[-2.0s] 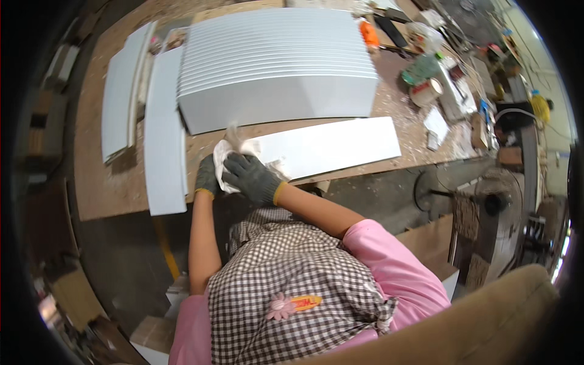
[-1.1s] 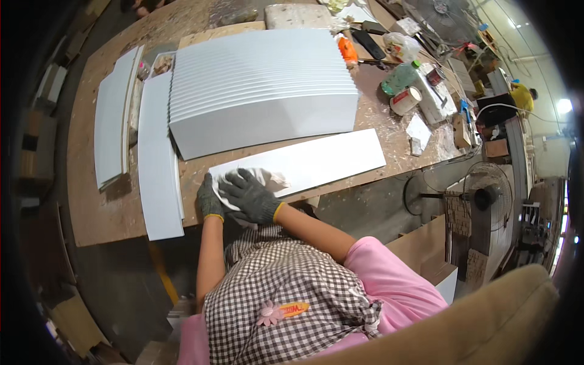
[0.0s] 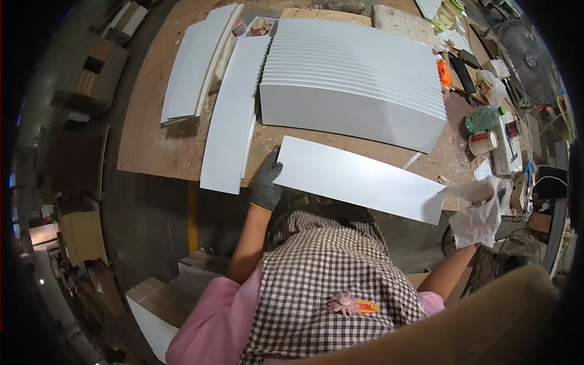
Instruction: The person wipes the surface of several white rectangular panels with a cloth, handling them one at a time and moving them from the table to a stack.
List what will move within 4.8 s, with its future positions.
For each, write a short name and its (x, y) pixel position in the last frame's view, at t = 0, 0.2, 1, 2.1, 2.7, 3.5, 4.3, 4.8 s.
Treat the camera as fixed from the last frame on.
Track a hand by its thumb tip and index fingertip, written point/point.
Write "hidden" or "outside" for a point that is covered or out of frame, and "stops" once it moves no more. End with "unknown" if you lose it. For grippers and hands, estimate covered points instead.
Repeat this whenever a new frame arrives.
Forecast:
white rectangular panel: (360, 180) (354, 176) (357, 177) (357, 189) (242, 96) (230, 113) stops
white rectangular panel: (351, 114) (351, 114) (351, 114) (351, 114) (351, 114) (351, 114) (355, 150) (372, 171)
white wiping cloth: (477, 208) (508, 217) (330, 182) (429, 210) (279, 131) (403, 125) (451, 152) (361, 145)
left hand: (281, 166)/(281, 149) (271, 162)/(273, 144) (264, 145)/(277, 149) (275, 190)/(279, 179) (199, 196)/(207, 189) (197, 187)/(200, 195) (265, 139)/(268, 129) (285, 141)/(296, 147)
right hand: (475, 202)/(482, 200) (507, 200)/(517, 202) (344, 191)/(347, 172) (437, 201)/(428, 193) (260, 165)/(251, 151) (392, 141)/(407, 128) (450, 153)/(450, 150) (335, 157)/(365, 134)

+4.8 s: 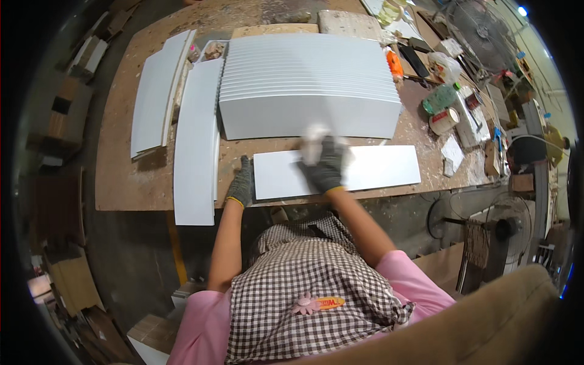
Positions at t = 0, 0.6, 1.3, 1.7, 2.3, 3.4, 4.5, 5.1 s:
white rectangular panel: (338, 171) (332, 170) (327, 171) (329, 173) (318, 181) (336, 171) stops
white wiping cloth: (321, 148) (372, 155) (403, 76) (351, 65) stops
thin dark scraper blade: (469, 113) (469, 113) (469, 113) (469, 113) (462, 117) (350, 159) (360, 156) (352, 157)
left hand: (248, 159)/(260, 163) (256, 166)/(252, 167) (241, 173)/(239, 167) (237, 176)/(234, 168) (229, 181)/(226, 175) (252, 177)/(252, 164) (262, 170)/(261, 163) (257, 176)/(260, 164)
right hand: (298, 165)/(323, 136) (359, 158)/(365, 144) (400, 86)/(415, 83) (443, 93)/(445, 86) (470, 120)/(472, 125) (353, 170)/(354, 158) (361, 166)/(363, 154) (351, 168)/(354, 158)

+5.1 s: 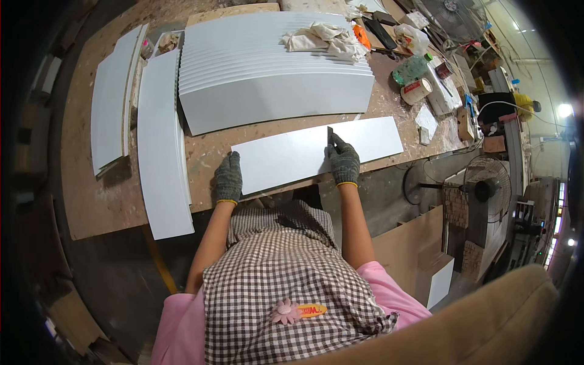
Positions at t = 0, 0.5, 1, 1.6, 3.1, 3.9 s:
thin dark scraper blade: (330, 136) (336, 136) (336, 134) (318, 137) (368, 129) (383, 129)
right hand: (330, 148)/(332, 137) (336, 146)/(338, 136) (335, 145)/(338, 133) (322, 148)/(323, 136) (367, 140)/(370, 131) (380, 138)/(382, 129)

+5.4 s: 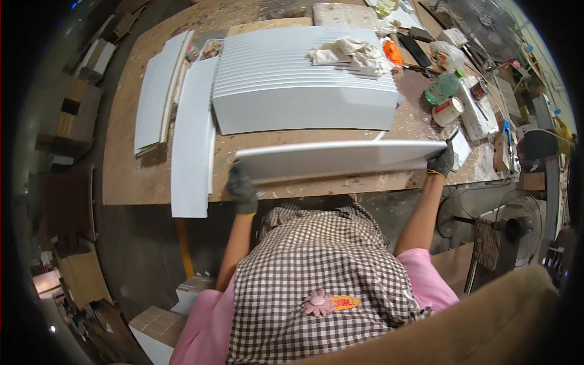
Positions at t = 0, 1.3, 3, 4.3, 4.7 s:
white rectangular panel: (341, 159) (340, 161) (335, 165) (341, 157) (298, 161)
white wiping cloth: (352, 56) (352, 56) (374, 139) (387, 133) (298, 147)
thin dark scraper blade: (453, 137) (485, 113) stops
left hand: (240, 166)/(240, 156) (245, 157)/(255, 157) (246, 164)/(248, 164) (268, 153)/(268, 150) (270, 149)/(272, 148)
right hand: (450, 143)/(444, 139) (449, 146)/(450, 146) (361, 157)/(367, 141) (394, 130)/(392, 133) (323, 165)/(311, 154)

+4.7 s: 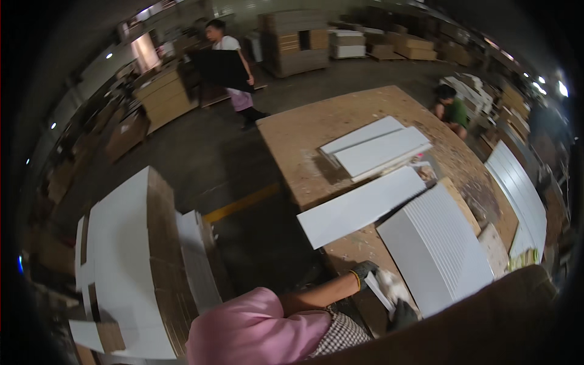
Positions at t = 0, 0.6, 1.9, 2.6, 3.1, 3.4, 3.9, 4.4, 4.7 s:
white rectangular panel: (379, 292) (393, 307) (381, 313) (383, 314) (382, 311) (382, 312) (383, 313) (387, 315) (394, 315)
white wiping cloth: (392, 287) hidden (463, 264) stops
small sanding block: hidden hidden outside outside outside outside (445, 356) (451, 343) (411, 278)
left hand: (377, 267)/(379, 268) (373, 270)/(382, 267) (352, 247)/(357, 242) (357, 245)/(359, 242) (355, 242)/(358, 241) (353, 243)/(357, 240) (353, 245)/(358, 241) (361, 246)/(363, 246) (361, 245)/(366, 254)
right hand: (394, 313)/(399, 301) (461, 352)/(470, 349) outside outside outside outside (440, 361)/(446, 359) (446, 348)/(452, 345) (411, 286)/(412, 279)

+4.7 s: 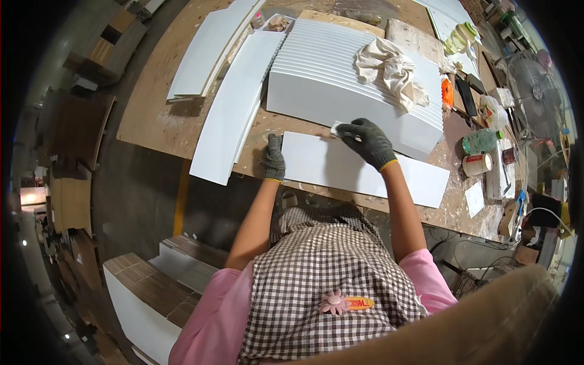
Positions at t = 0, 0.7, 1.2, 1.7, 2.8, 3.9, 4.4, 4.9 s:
white wiping cloth: (391, 71) (391, 71) (391, 71) (391, 71) (391, 71) (446, 179) (365, 150) (439, 198)
small sanding block: (339, 129) (321, 129) (290, 123) (284, 125) hidden (473, 209) stops
left hand: (270, 135)/(286, 136) (276, 134)/(290, 138) (281, 135)/(290, 140) (280, 139)/(284, 139) (270, 129)/(274, 131) (281, 129)/(280, 135) (278, 133)/(293, 141) (293, 134)/(302, 144)
right hand: (348, 134)/(343, 126) (333, 135)/(328, 129) (302, 128)/(298, 123) (295, 127)/(292, 125) (468, 192)/(481, 195) (434, 176)/(438, 166) (337, 148)/(346, 136) (414, 179)/(428, 175)

